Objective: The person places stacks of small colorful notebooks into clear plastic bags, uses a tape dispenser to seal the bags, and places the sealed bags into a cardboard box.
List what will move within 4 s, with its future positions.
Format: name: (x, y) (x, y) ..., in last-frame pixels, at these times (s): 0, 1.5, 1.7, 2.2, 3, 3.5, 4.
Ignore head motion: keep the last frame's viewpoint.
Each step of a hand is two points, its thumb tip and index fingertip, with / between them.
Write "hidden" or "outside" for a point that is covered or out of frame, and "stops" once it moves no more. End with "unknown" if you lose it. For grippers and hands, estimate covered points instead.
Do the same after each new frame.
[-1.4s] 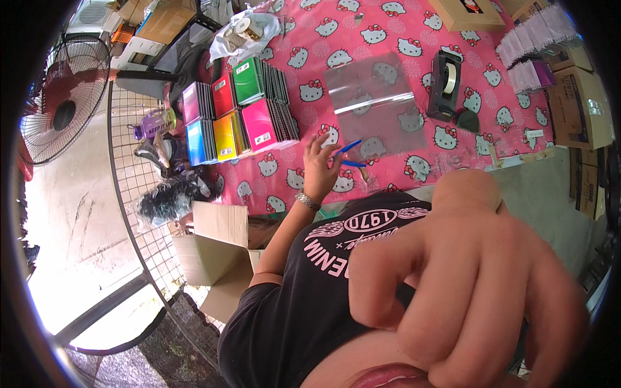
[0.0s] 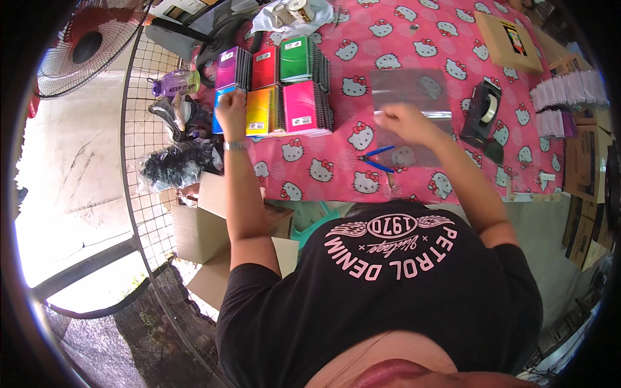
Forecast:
stack of colorful spiral notebooks: hidden (202, 68) (230, 86) (270, 136) (262, 159) (266, 171) (281, 172)
left hand: (238, 94)/(241, 94) (201, 73)/(201, 63) (216, 93)/(227, 81) (246, 138)/(261, 126) (245, 167)/(257, 155) (232, 175)/(256, 158) (269, 175)/(278, 169)
right hand: (374, 121)/(382, 125) (205, 67)/(214, 42) (269, 47)/(295, 33) (273, 63)/(289, 49) (259, 111)/(269, 82) (243, 149)/(231, 148) (237, 111)/(252, 97)

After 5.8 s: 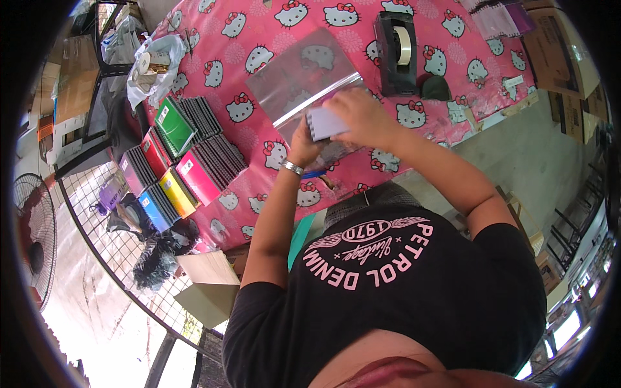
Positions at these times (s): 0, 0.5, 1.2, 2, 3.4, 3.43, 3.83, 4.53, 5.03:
stack of colorful spiral notebooks: (327, 121) (313, 98) (311, 96) (311, 96) (316, 97) (317, 95) (310, 99) (317, 91) (312, 90)
clear plastic bag: (306, 85) (306, 85) (306, 85) (311, 108) (310, 92) (310, 91) (312, 92) stops
left hand: (329, 139)/(316, 112) (293, 99)/(285, 94) (293, 132)/(281, 125) (288, 130)/(285, 119) (339, 128)/(326, 103) (337, 127)/(327, 103) (291, 95)/(286, 76) (304, 96)/(302, 86) (308, 93)/(302, 95)
right hand: (334, 140)/(326, 102) (324, 91)/(343, 85) (331, 149)/(331, 138) (337, 112)/(332, 104) (297, 58)/(295, 55) (298, 57)/(296, 55) (314, 96)/(303, 85) (331, 128)/(329, 108) (355, 104)/(365, 83)

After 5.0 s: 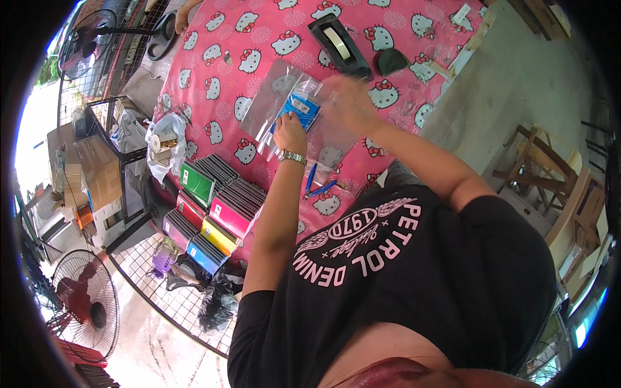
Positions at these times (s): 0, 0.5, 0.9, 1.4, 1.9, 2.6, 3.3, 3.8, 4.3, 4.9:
stack of colorful spiral notebooks: (299, 112) (295, 115) (297, 116) (302, 115) (329, 136) (325, 138) (315, 133) (332, 124) (330, 129) (327, 129)
clear plastic bag: (299, 109) (295, 113) (296, 115) (302, 114) (330, 137) (324, 138) (313, 130) (331, 124) (330, 128) (328, 128)
left hand: (294, 115)/(291, 119) (307, 130)/(294, 115) (308, 131)/(302, 117) (317, 139)/(300, 127) (304, 148)/(304, 132) (314, 142)/(312, 138) (313, 149)/(309, 143) (311, 140)/(307, 124) (314, 138)/(313, 126) (316, 134)/(306, 120)
right hand: (329, 107)/(330, 86) (368, 97)/(370, 99) (305, 118)/(309, 108) (293, 102)/(289, 85) (326, 108)/(328, 113) (332, 142)/(324, 136) (326, 147)/(323, 136) (372, 78)/(378, 78) (362, 68)/(363, 73) (320, 127)/(326, 108)

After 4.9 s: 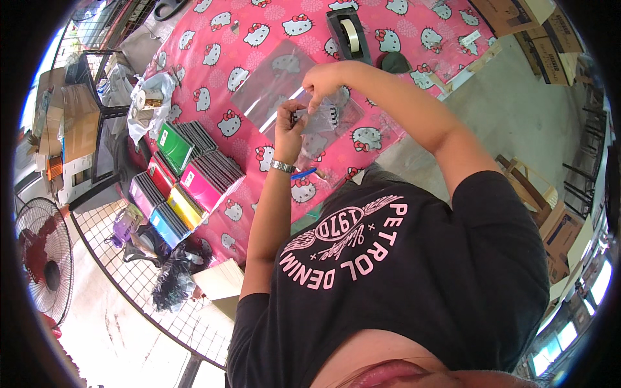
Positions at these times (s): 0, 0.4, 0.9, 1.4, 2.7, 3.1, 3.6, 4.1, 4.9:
stack of colorful spiral notebooks: (316, 116) (305, 131) (309, 134) (306, 137) (304, 140) (313, 133) (309, 135) (315, 135) outside
clear plastic bag: (316, 116) (305, 131) (309, 132) (304, 135) (302, 138) (313, 133) (309, 135) (315, 135) outside
left hand: (305, 119)/(298, 103) (304, 147)/(305, 141) (310, 147)/(293, 119) (274, 144)/(276, 124) (301, 142)/(295, 137) (300, 138)/(293, 126) (296, 137)/(292, 123) (294, 134)/(295, 122) (256, 171)/(259, 163)
right hand: (311, 112)/(320, 96) (304, 139)/(285, 108) (327, 140)/(315, 104) (326, 129)/(315, 109) (308, 134)/(315, 131) (359, 64)/(361, 66) (305, 119)/(311, 114) (321, 138)/(310, 114) outside

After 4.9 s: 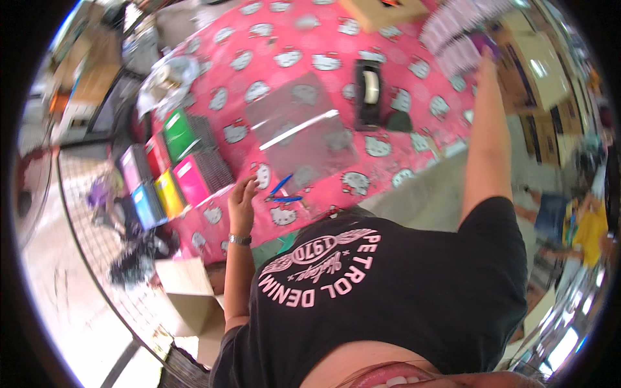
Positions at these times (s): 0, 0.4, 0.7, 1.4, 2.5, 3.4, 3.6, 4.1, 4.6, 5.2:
stack of colorful spiral notebooks: (484, 46) (470, 48) stops
stack of colorful spiral notebooks: hidden hidden hidden (124, 170) (124, 167) (121, 194) (121, 177) (151, 149) (200, 222) (221, 245)
clear plastic bag: (484, 46) (470, 48) stops
left hand: (247, 187)/(251, 180) (133, 202)/(134, 197) (128, 183)/(124, 181) (126, 180)/(127, 173) (119, 174)/(119, 169) (116, 204)/(113, 191) (113, 190)/(113, 177) (161, 164)/(132, 150) (189, 236)/(188, 224) (194, 257)/(211, 233)
right hand: (475, 45)/(475, 55) (210, 119)/(209, 113) (159, 154)/(167, 141) (132, 178)/(137, 161) (124, 176)/(131, 164) (115, 161)/(112, 138) (119, 177)/(110, 152) (156, 134)/(140, 145) (187, 180)/(193, 152) (190, 238)/(179, 241)

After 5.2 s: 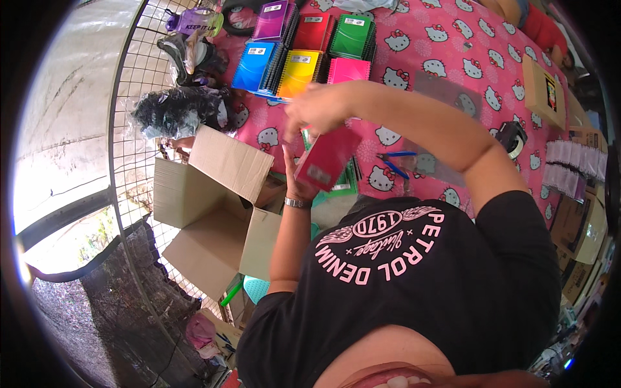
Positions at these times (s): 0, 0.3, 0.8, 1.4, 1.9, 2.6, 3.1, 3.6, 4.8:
stack of colorful spiral notebooks: (328, 160) (328, 174) (291, 159) (357, 150) (442, 147) (429, 137) (412, 128) (428, 139) (439, 122)
left hand: (282, 148)/(319, 140) (319, 177)/(321, 163) (273, 160)/(284, 148) (335, 146)/(347, 138) (433, 157)/(439, 127) (414, 143)/(421, 140) (406, 136)/(412, 131) (418, 152)/(425, 130) (430, 110)/(434, 103)
right hand: (307, 128)/(288, 121) (307, 62)/(316, 43) (257, 69)/(281, 39) (362, 143)/(378, 102) (439, 160)/(458, 140) (445, 159)/(461, 139) unknown

